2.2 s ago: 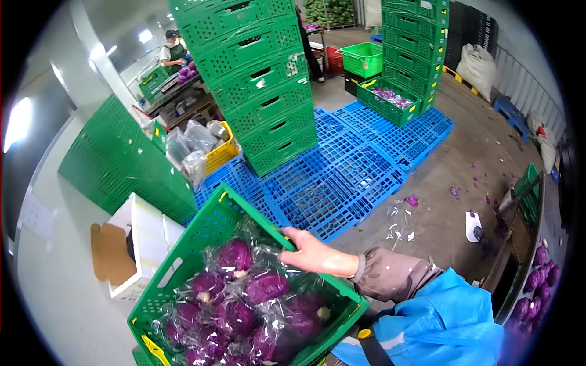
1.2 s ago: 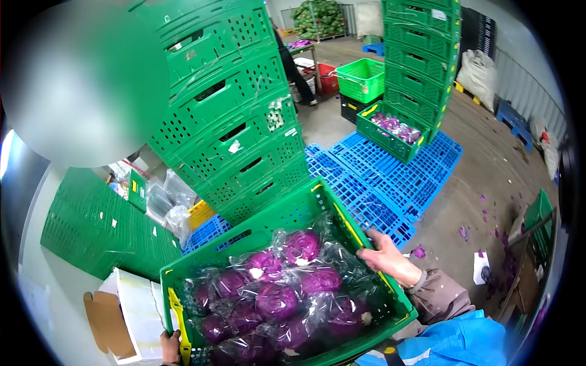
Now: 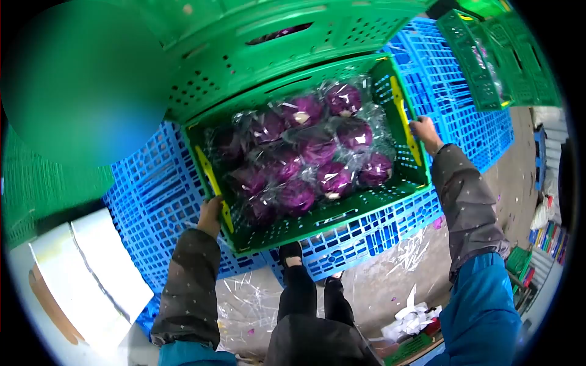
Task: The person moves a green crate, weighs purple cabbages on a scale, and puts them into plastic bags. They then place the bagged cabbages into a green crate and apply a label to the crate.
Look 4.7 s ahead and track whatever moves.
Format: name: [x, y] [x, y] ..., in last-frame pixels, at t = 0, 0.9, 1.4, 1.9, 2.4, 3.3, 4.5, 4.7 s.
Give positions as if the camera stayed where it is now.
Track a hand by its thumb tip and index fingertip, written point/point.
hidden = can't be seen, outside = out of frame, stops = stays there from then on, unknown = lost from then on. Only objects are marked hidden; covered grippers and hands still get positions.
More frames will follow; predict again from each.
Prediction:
green crate of bagged cabbages: [307, 156] [280, 311] stops
left hand: [221, 198]/[222, 196] outside outside outside outside outside outside outside
right hand: [408, 124]/[408, 125] [389, 292]/[383, 283] outside outside outside outside outside outside

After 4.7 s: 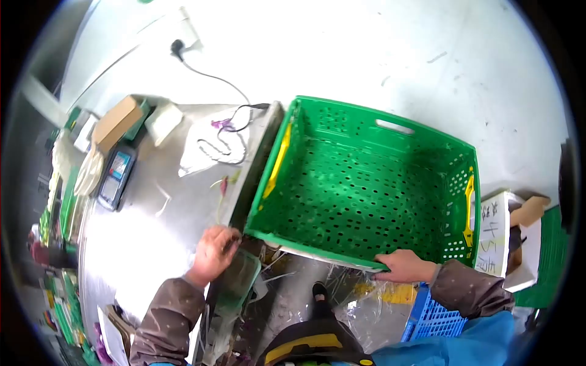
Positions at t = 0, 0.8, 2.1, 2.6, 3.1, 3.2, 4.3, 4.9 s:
green folding crate: [366, 188] [267, 323] [156, 251] stops
left hand: [238, 240]/[239, 234] outside outside outside unknown
right hand: [378, 277]/[382, 263] outside [136, 275]/[137, 269] [117, 260]/[113, 251] [109, 337]/[106, 330] [109, 342]/[106, 334] unknown

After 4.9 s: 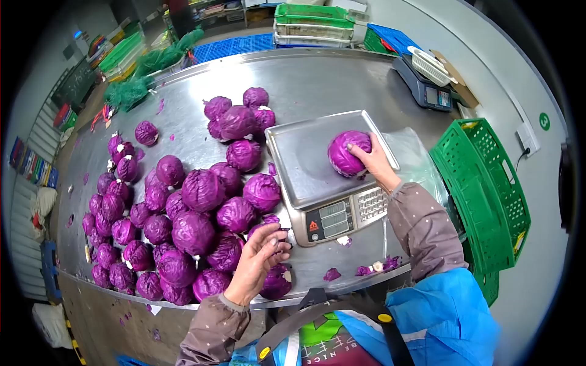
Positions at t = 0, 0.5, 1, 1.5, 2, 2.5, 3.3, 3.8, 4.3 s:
smooth purple cabbage: [350, 153] [369, 146] [369, 146] [372, 137] [462, 201] [463, 257] [453, 262] [458, 226] [434, 242]
clear plastic bag: hidden hidden hidden hidden hidden [428, 193] [432, 194] [441, 198] [436, 229]
left hand: [275, 239]/[277, 226] [278, 243]/[281, 235] [291, 238]/[292, 231] [310, 243]/[308, 237] [409, 240]/[408, 235] [416, 225]/[420, 211] [424, 198]/[426, 195] [434, 207]/[432, 208] [410, 249]/[417, 237]
right hand: [352, 144]/[362, 131] [421, 158]/[417, 156] [394, 137]/[396, 135] [349, 143]/[362, 128] [469, 209]/[459, 197] [471, 269]/[465, 257] [463, 267]/[451, 258] [458, 232]/[448, 222] [442, 243]/[436, 237]

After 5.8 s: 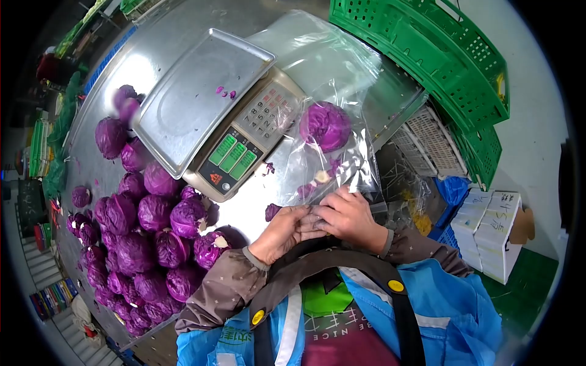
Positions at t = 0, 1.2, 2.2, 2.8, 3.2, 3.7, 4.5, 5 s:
smooth purple cabbage: [325, 127] [332, 132] [296, 180] [272, 216] [295, 178] outside outside outside
clear plastic bag: [328, 151] [336, 122] [297, 170] [262, 228] [290, 197] outside outside outside
left hand: [307, 209]/[320, 212] [256, 104]/[264, 101] [258, 187]/[281, 197] [306, 176]/[289, 153] [272, 140]/[292, 130] [341, 7]/[349, 18] unknown
right hand: [322, 223]/[323, 213] [384, 105]/[386, 100] [317, 119]/[325, 109] [325, 131]/[325, 118] [283, 87]/[278, 92] outside [402, 1]/[398, 5] [412, 1]/[412, 5]

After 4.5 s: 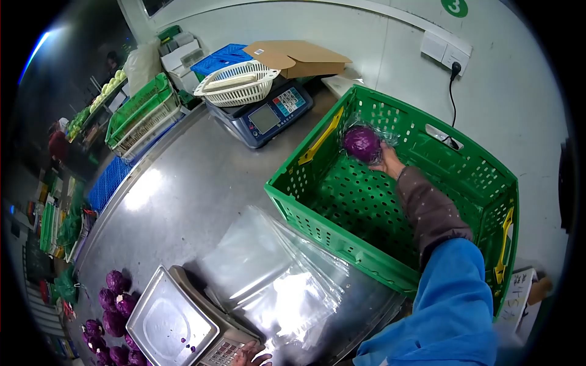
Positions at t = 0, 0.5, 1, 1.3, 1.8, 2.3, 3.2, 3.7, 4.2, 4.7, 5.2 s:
wrinkled purple cabbage: outside outside outside outside outside outside outside [163, 348] [164, 349] [164, 349] [168, 345]
right hand: [382, 140]/[379, 143] [396, 136]/[396, 140] [282, 182]/[285, 180] [177, 316]/[185, 308] [160, 359]/[168, 351] [162, 360]/[171, 353] outside [164, 363]/[157, 331] [189, 358]/[193, 334] outside/[162, 338] [168, 356]/[175, 330]

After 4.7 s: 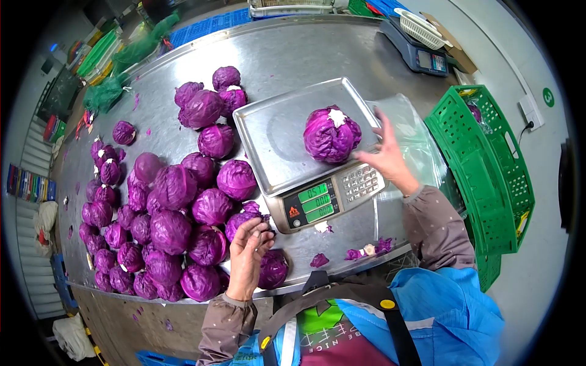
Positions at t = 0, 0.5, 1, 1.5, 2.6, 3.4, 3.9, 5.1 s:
wrinkled purple cabbage: [331, 135] [361, 126] [460, 223] [439, 233] [401, 224] [443, 212] [436, 215] [430, 239]
clear plastic bag: hidden hidden [417, 160] [418, 157] [410, 202] [460, 222] [450, 218] [437, 255]
left hand: [258, 232]/[260, 221] [309, 222]/[309, 212] [404, 185]/[406, 180] [412, 162]/[413, 159] [402, 207]/[405, 201] [449, 162]/[449, 159] [440, 167]/[441, 161] [397, 268]/[404, 271]
right hand: [352, 154]/[374, 112] [386, 125]/[375, 117] [478, 229]/[466, 214] [459, 230]/[447, 220] [416, 226]/[423, 219] [484, 230]/[477, 238] [480, 230]/[474, 241] [467, 311]/[476, 298]

